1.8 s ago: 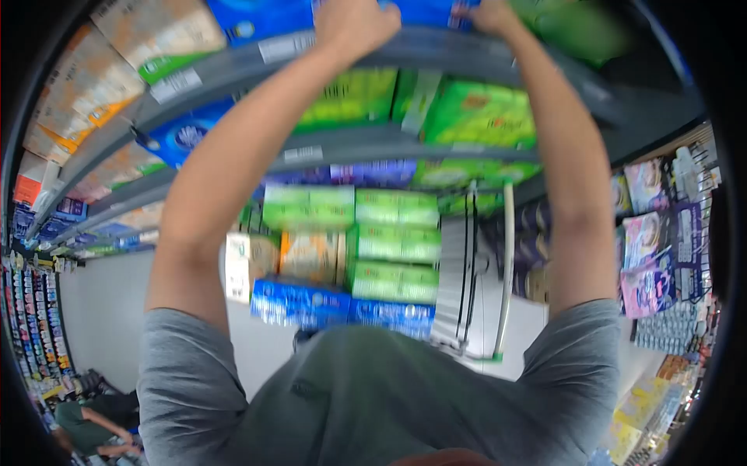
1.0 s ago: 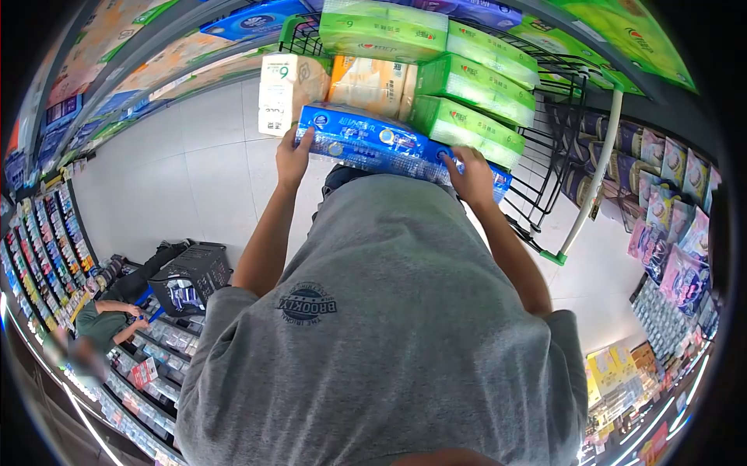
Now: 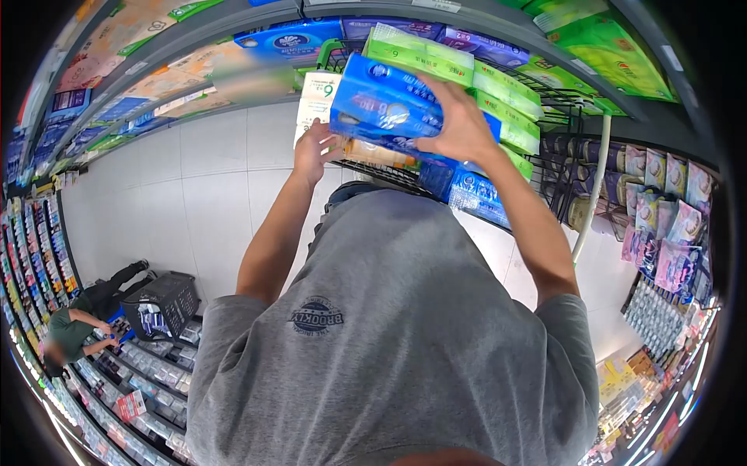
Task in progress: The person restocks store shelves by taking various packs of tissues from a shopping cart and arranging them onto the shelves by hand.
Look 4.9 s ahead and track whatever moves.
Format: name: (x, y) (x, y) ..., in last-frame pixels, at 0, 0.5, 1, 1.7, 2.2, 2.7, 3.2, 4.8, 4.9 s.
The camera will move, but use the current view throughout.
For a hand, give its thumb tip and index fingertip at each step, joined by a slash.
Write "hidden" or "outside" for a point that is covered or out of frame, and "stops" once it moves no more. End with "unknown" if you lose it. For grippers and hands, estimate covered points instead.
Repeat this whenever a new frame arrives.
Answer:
blue Vinda tissue pack: (403, 107) (474, 79) (587, 92) hidden hidden hidden hidden hidden hidden
left hand: (317, 117)/(326, 122) (387, 52)/(413, 52) (511, 87)/outside unknown
right hand: (422, 137)/(423, 76) (530, 82)/(513, 70) (531, 101)/(550, 36) unknown

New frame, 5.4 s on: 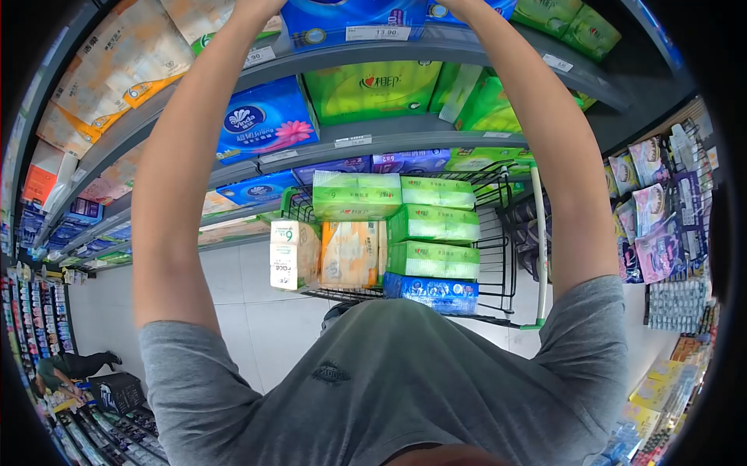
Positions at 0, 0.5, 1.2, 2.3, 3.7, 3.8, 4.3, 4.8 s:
blue Vinda tissue pack: (354, 16) hidden hidden hidden outside stops
blue Vinda tissue pack: (432, 294) (432, 294) (437, 294) (453, 252) (459, 190) (499, 163) (586, 54) outside

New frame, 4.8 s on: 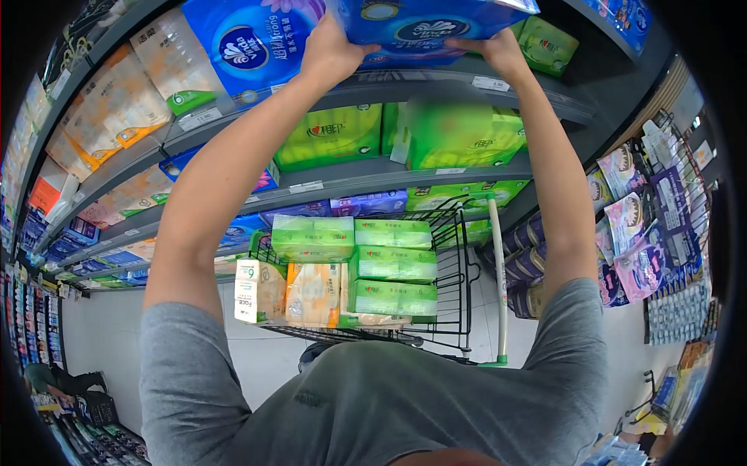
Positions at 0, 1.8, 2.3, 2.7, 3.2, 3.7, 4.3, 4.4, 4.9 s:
blue Vinda tissue pack: (426, 23) hidden hidden hidden hidden (247, 51) stops
wire shopping cart: (444, 282) (444, 282) (445, 296) (443, 315) (433, 343) (445, 334) (449, 315) (460, 303) (468, 285)
long green tissue pack: (313, 238) (313, 238) (316, 240) (317, 247) (321, 256) (325, 257) (323, 245) (332, 237) (339, 222)
green tissue pack: (393, 298) (393, 298) (398, 299) (394, 313) (388, 328) (396, 325) (402, 308) (414, 296) (422, 280)
green tissue pack: (394, 264) (394, 264) (399, 264) (399, 278) (398, 296) (405, 293) (405, 273) (415, 261) (422, 245)
green tissue pack: (392, 234) (392, 234) (394, 232) (401, 242) (410, 260) (412, 259) (404, 241) (412, 230) (418, 216)
left hand: (380, 49)/(360, 17) (370, 178)/(362, 154) (310, 351)/(297, 328) (301, 363)/(289, 332) (279, 353)/(280, 329) (282, 351)/(281, 325) (287, 351)/(288, 325) (297, 348)/(298, 322) (309, 328)/(306, 307)
right hand: (450, 41)/(454, 23) (472, 137)/(478, 122) (503, 315)/(507, 323) (496, 350)/(499, 357) (479, 386)/(481, 391) (494, 369)/(497, 372) (504, 333)/(508, 340) (514, 317)/(518, 325) (523, 295)/(530, 300)

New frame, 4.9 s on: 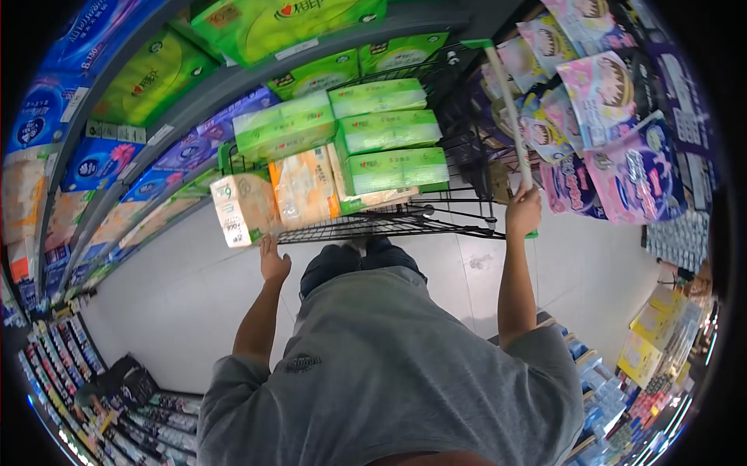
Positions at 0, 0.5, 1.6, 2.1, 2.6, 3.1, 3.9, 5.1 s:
long green tissue pack: (285, 128) (282, 126) (256, 106) outside hidden hidden hidden hidden
left hand: (285, 256)/(275, 234) (263, 171)/(246, 148) (230, 129)/(228, 85) outside unknown
right hand: (521, 184)/(529, 188) (470, 177)/(482, 166) (329, 149)/(354, 122) outside unknown

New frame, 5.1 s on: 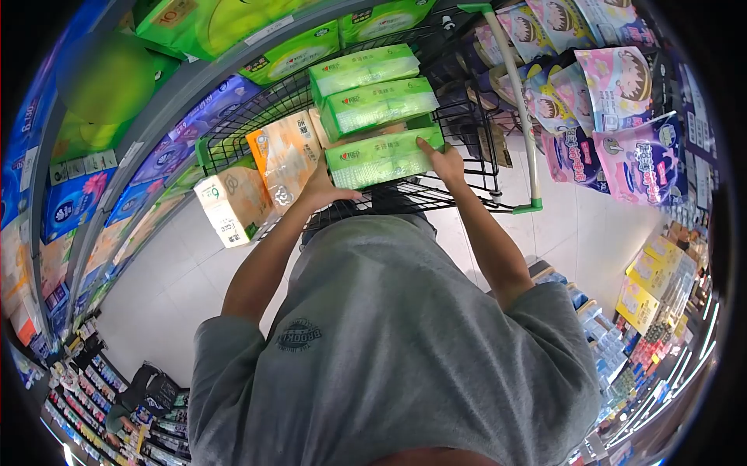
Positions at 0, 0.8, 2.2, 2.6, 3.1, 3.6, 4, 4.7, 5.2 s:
green tissue pack: (385, 157) outside hidden hidden hidden hidden hidden hidden hidden
green tissue pack: (381, 107) (381, 107) (381, 107) (381, 107) (381, 107) (369, 117) (364, 121) (379, 89) outside
right hand: (419, 141)/(435, 147) (482, 2)/outside unknown

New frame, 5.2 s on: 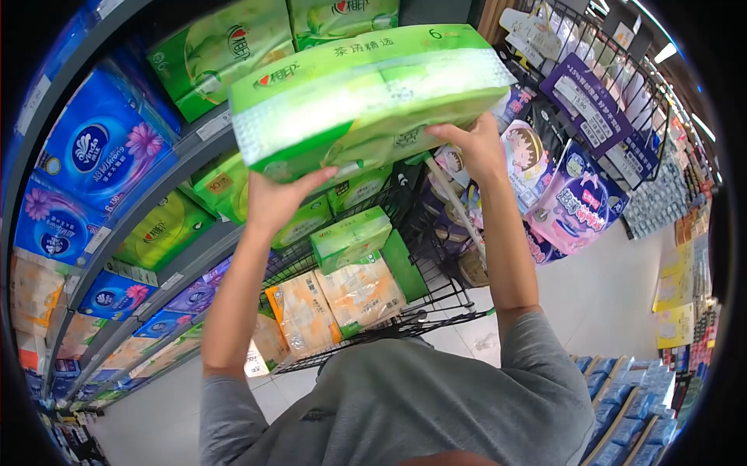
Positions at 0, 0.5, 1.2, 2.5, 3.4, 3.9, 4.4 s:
green tissue pack: (371, 99) (366, 22) (375, 27) hidden hidden (362, 40) hidden
green tissue pack: (351, 239) (351, 239) (351, 239) (351, 239) (357, 254) (348, 231) (213, 65)
left hand: (334, 171)/(298, 134) (332, 31)/(307, 20) (339, 30)/(299, 9) (329, 152)/(323, 133) (332, 271)/(320, 264) (305, 241)/(296, 240) (127, 121)/(124, 101)
right hand: (432, 126)/(438, 99) (426, 2)/outside (414, 10)/(411, 2) (405, 91)/(417, 86) (383, 253)/(391, 244) (383, 220)/(397, 204) (355, 30)/outside

